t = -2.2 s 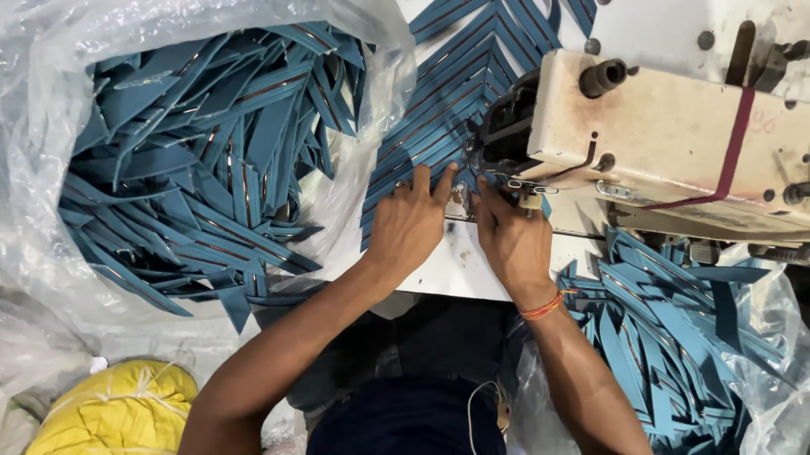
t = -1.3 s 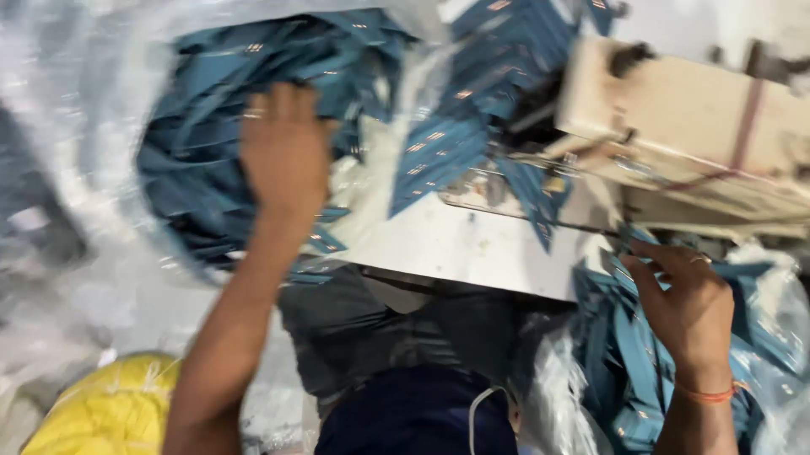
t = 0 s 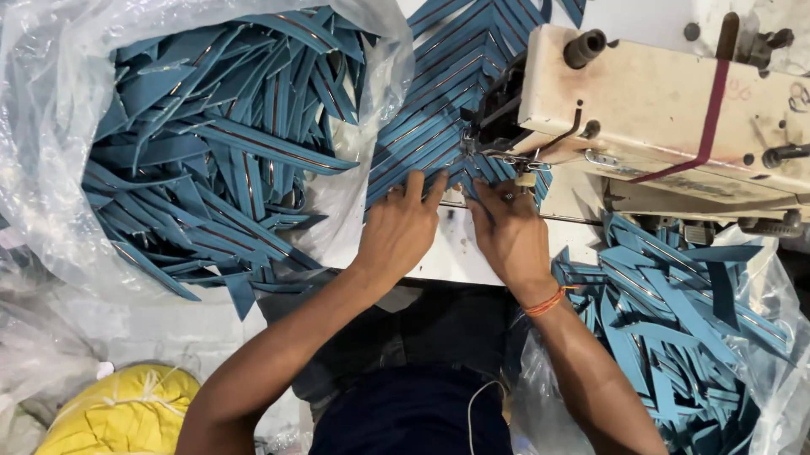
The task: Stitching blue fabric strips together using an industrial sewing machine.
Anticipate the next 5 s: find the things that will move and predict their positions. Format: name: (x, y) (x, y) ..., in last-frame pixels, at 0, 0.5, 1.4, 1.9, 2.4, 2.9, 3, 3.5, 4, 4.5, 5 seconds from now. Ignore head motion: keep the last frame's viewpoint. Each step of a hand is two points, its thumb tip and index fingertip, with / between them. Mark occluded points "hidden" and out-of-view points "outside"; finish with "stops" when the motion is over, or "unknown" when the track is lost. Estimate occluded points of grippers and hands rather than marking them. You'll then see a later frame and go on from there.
stitched chain of blue strips: (453, 83) (446, 83) (447, 79) (449, 94) (449, 94) (453, 89) (452, 89) (450, 83) (448, 83) (443, 101) (443, 101)
blue fabric strip: (405, 196) (401, 190) (411, 161) (408, 202) hidden hidden hidden hidden hidden hidden hidden
blue fabric strip: (494, 196) (495, 192) (500, 189) (509, 204) hidden hidden hidden hidden hidden hidden hidden
blue fabric strip: hidden hidden hidden (311, 183) (391, 213) (401, 204) (402, 203) (399, 192) (398, 188) (400, 201) (400, 201)
blue fabric strip: hidden hidden hidden (668, 275) (500, 206) (494, 206) (494, 205) (494, 194) (498, 187) (503, 212) (503, 212)
left hand: (425, 209)/(435, 174) (417, 203)/(436, 169) (426, 185)/(432, 153) (315, 188)/(317, 176) (433, 201)/(441, 181) (436, 202)/(442, 172) (433, 201)/(441, 168) (433, 193)/(438, 162) (435, 182)/(440, 151) (379, 208)/(380, 180) (281, 223)/(232, 192)
right hand: (474, 206)/(477, 183) (471, 198)/(472, 180) (495, 195)/(498, 175) (637, 276)/(651, 276) (480, 219)/(486, 188) (474, 209)/(479, 184) (471, 208)/(476, 183) (469, 197)/(472, 174) (471, 185)/(474, 169) (560, 236)/(565, 220) (633, 297)/(644, 282)

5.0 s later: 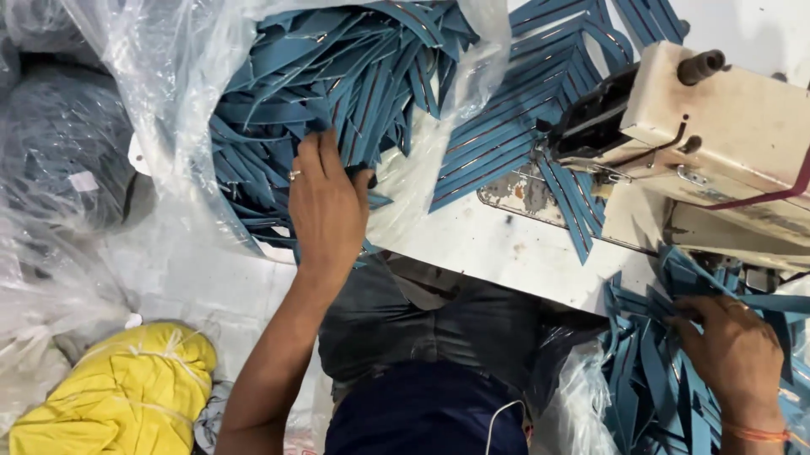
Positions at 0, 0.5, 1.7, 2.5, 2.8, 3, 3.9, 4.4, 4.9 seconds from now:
stitched chain of blue strips: (538, 86) (538, 86) (569, 60) (578, 88) (578, 88) (578, 88) (560, 75) stops
blue fabric strip: (329, 136) (504, 174) (484, 163) (496, 176) (496, 176) hidden hidden hidden hidden
blue fabric strip: (690, 312) (597, 202) (585, 177) (590, 204) (590, 204) (590, 204) hidden hidden hidden
blue fabric strip: hidden hidden hidden hidden (375, 109) (478, 173) (482, 179) (487, 172) (493, 165)
blue fabric strip: hidden hidden hidden (689, 324) (685, 302) (661, 260) (565, 197) (568, 194) (573, 188)
left hand: (367, 173)/(336, 135) (504, 185)/(515, 167) (512, 165)/(526, 138) (370, 145)/(390, 115) (374, 145)/(391, 137) (488, 186)/(509, 172) (517, 174)/(515, 162) (521, 174)/(522, 151) (533, 147)/(530, 136)
right hand: (676, 317)/(689, 305) (577, 216)/(582, 199) (545, 177)/(550, 159) (679, 316)/(692, 305) (677, 298)/(685, 290) (642, 257)/(658, 248) (549, 205)/(550, 179) (554, 191)/(557, 170) (557, 174)/(561, 164)

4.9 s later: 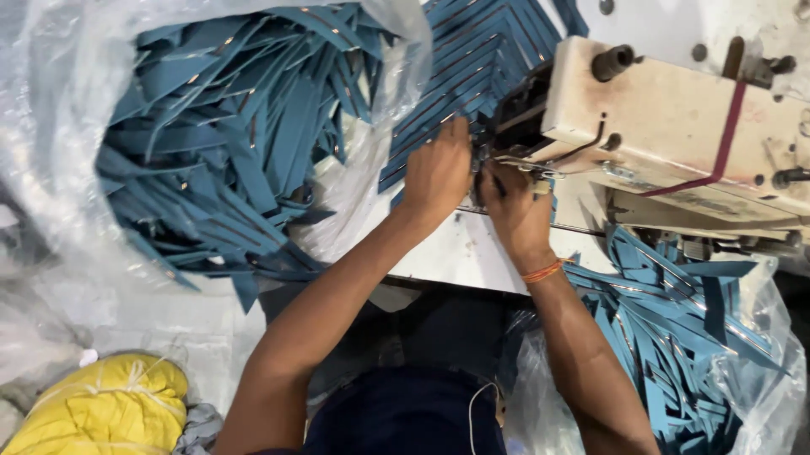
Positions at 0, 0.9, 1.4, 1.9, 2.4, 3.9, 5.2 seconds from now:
stitched chain of blue strips: (471, 71) (458, 96) (458, 96) (458, 96) (467, 87) stops
blue fabric strip: (424, 171) (403, 188) (403, 188) hidden hidden hidden hidden
blue fabric strip: (506, 185) (497, 212) (497, 212) hidden hidden hidden hidden
blue fabric strip: hidden (251, 108) (258, 136) (412, 195) (412, 198) (419, 200) hidden
blue fabric strip: hidden (630, 275) (637, 290) (513, 192) (505, 199) (515, 209) hidden
blue fabric strip: hidden hidden hidden hidden hidden (311, 128) (414, 205)
blue fabric strip: hidden hidden hidden hidden hidden (619, 259) (507, 204)
left hand: (461, 148)/(456, 137) (272, 143)/(266, 106) (285, 166)/(272, 139) (445, 198)/(458, 171) (442, 192)/(456, 161) (374, 154)/(349, 126) (440, 213)/(453, 176)
right hand: (486, 174)/(488, 164) (614, 292)/(636, 269) (632, 288)/(644, 284) (488, 200)/(491, 185) (482, 200)/(483, 183) (590, 247)/(618, 236) (482, 217)/(485, 192)

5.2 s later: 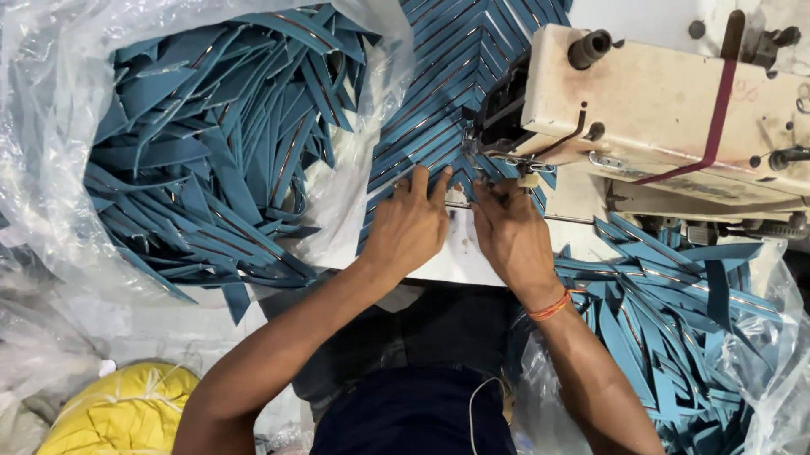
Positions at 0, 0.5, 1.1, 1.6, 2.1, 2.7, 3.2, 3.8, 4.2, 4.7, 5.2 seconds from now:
blue fabric strip: (402, 202) (402, 195) (403, 182) (398, 193) (398, 193) hidden hidden hidden hidden hidden hidden
blue fabric strip: hidden hidden hidden hidden (246, 146) (374, 201) (406, 186) (404, 182) (404, 173) (402, 197) (402, 197)
blue fabric strip: hidden hidden hidden hidden (636, 262) (501, 235) (494, 206) (497, 191) (502, 182) (507, 205) (507, 205)
left hand: (432, 208)/(443, 169) (425, 202)/(442, 162) (432, 178)/(441, 143) (390, 207)/(401, 176) (297, 175)/(281, 161) (365, 209)/(369, 191) (423, 206)/(437, 176) (412, 198)/(435, 165) (417, 185)/(438, 153) (325, 207)/(332, 185) (242, 226)/(263, 218)
right hand: (475, 211)/(476, 185) (481, 204)/(476, 178) (484, 186)/(475, 165) (567, 220)/(580, 209) (631, 274)/(642, 269) (504, 252)/(503, 217) (479, 210)/(479, 185) (475, 200)/(472, 179) (476, 189)/(473, 167) (557, 247)/(565, 226) (598, 289)/(604, 271)

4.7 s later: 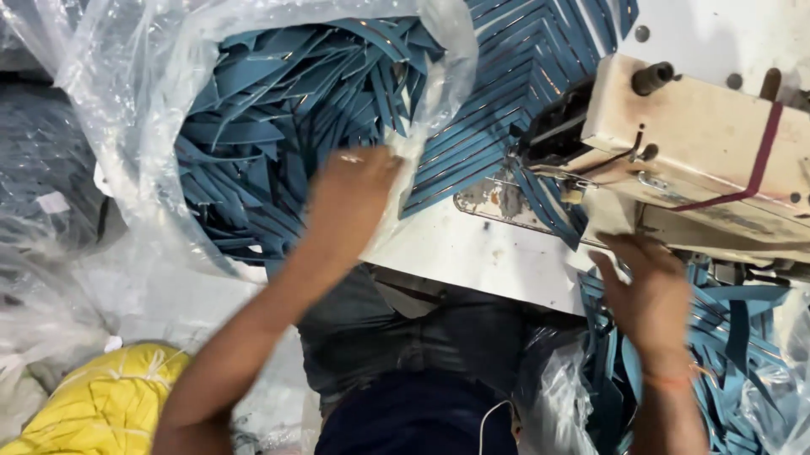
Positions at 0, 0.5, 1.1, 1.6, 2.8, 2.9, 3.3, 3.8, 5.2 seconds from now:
blue fabric strip: hidden (355, 193) (451, 195) (449, 193) (454, 178) (454, 178) (450, 169) (450, 197) hidden
blue fabric strip: hidden (628, 294) (565, 215) (535, 205) (536, 194) (537, 195) (541, 185) (547, 210) hidden
blue fabric strip: hidden hidden hidden hidden hidden hidden hidden (284, 184) (441, 203)
blue fabric strip: hidden hidden hidden hidden hidden hidden hidden (645, 266) (542, 216)
left hand: (383, 189)/(392, 170) (315, 191)/(333, 187) (452, 214)/(486, 188) (452, 212)/(482, 181) (461, 194)/(485, 166) (463, 191)/(485, 164) (461, 184)/(484, 154) (314, 223)/(326, 197) (457, 196)/(449, 164)
right hand: (592, 254)/(601, 236) (625, 302)/(633, 286) (563, 246)/(564, 213) (517, 210)/(522, 185) (516, 191)/(518, 170) (516, 190)/(518, 171) (526, 190)/(532, 176) (656, 271)/(656, 266) (526, 221)/(532, 190)

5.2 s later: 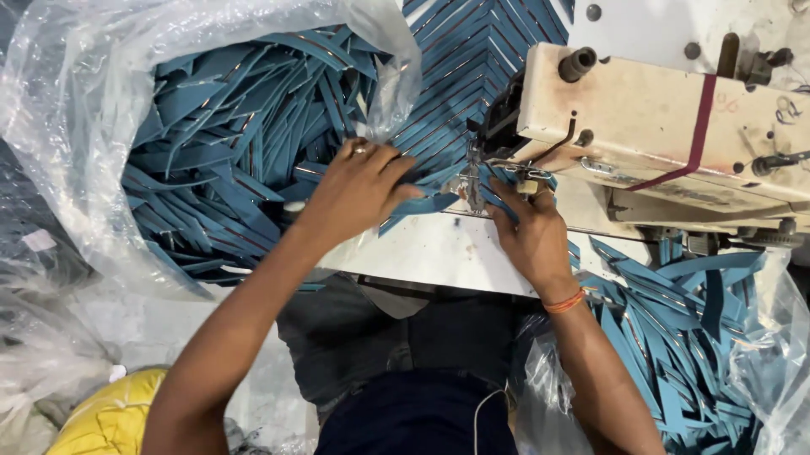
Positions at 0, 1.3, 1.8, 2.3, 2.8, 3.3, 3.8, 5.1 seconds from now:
blue fabric strip: (399, 200) (398, 193) (418, 190) (421, 190) (423, 188) (425, 181) (417, 193) hidden
blue fabric strip: (513, 205) (512, 206) (507, 201) (506, 201) (509, 194) (515, 189) (513, 211) hidden
blue fabric strip: (310, 173) (265, 187) (265, 187) (265, 187) (265, 187) (265, 187) (276, 165) (412, 208)
blue fabric strip: hidden hidden hidden hidden hidden hidden (631, 271) (510, 203)
left hand: (418, 192)/(409, 161) (436, 206)/(429, 193) (449, 181)/(451, 176) (450, 191)/(458, 173) (451, 181)/(455, 167) (452, 171)/(454, 158) (324, 174)/(314, 148) (455, 200)/(453, 178)
right hand: (493, 211)/(495, 180) (491, 211)/(496, 181) (487, 206)/(490, 185) (485, 199)/(486, 182) (484, 196)/(485, 176) (484, 185)/(489, 174) (617, 272)/(629, 254) (497, 210)/(495, 186)

